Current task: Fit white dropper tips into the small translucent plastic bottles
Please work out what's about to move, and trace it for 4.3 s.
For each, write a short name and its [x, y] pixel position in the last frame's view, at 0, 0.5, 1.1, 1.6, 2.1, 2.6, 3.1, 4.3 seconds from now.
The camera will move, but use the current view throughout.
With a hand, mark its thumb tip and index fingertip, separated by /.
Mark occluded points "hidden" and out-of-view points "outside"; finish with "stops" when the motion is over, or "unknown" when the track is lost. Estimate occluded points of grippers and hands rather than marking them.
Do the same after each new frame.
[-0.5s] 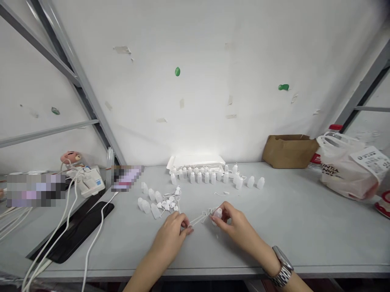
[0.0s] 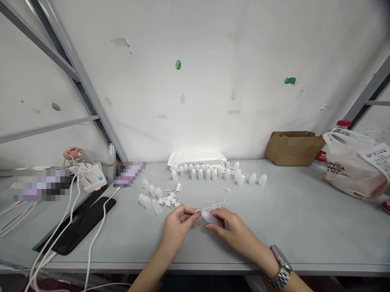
small translucent plastic bottle: [209, 217] [210, 216] [209, 218] [207, 221] [208, 224] [205, 226] [206, 228] [206, 233]
thin white plastic stem with ring tip: [199, 213] [202, 211] [205, 205] [203, 211] [209, 205] [200, 202] [201, 205] [201, 219]
left hand: [201, 213]/[196, 216] [202, 216]/[202, 211] [203, 216]/[200, 208] [200, 213]/[205, 216] [203, 218]/[209, 213] [194, 214]/[203, 212] [196, 215]/[208, 214] [205, 222]/[212, 225]
right hand: [208, 225]/[206, 221] [208, 222]/[206, 219] [209, 223]/[205, 214] [212, 227]/[205, 218] [211, 230]/[205, 226] [210, 235]/[205, 224] [207, 234]/[208, 231] [206, 240]/[208, 242]

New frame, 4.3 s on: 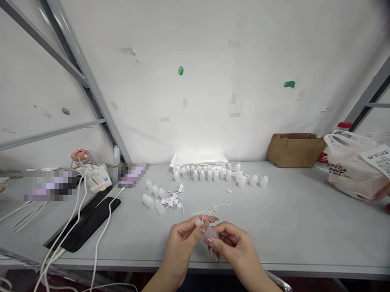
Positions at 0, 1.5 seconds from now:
left hand: [207, 220]/[214, 223] [204, 217]/[208, 215]
right hand: [208, 238]/[210, 240] [213, 218]/[207, 233]

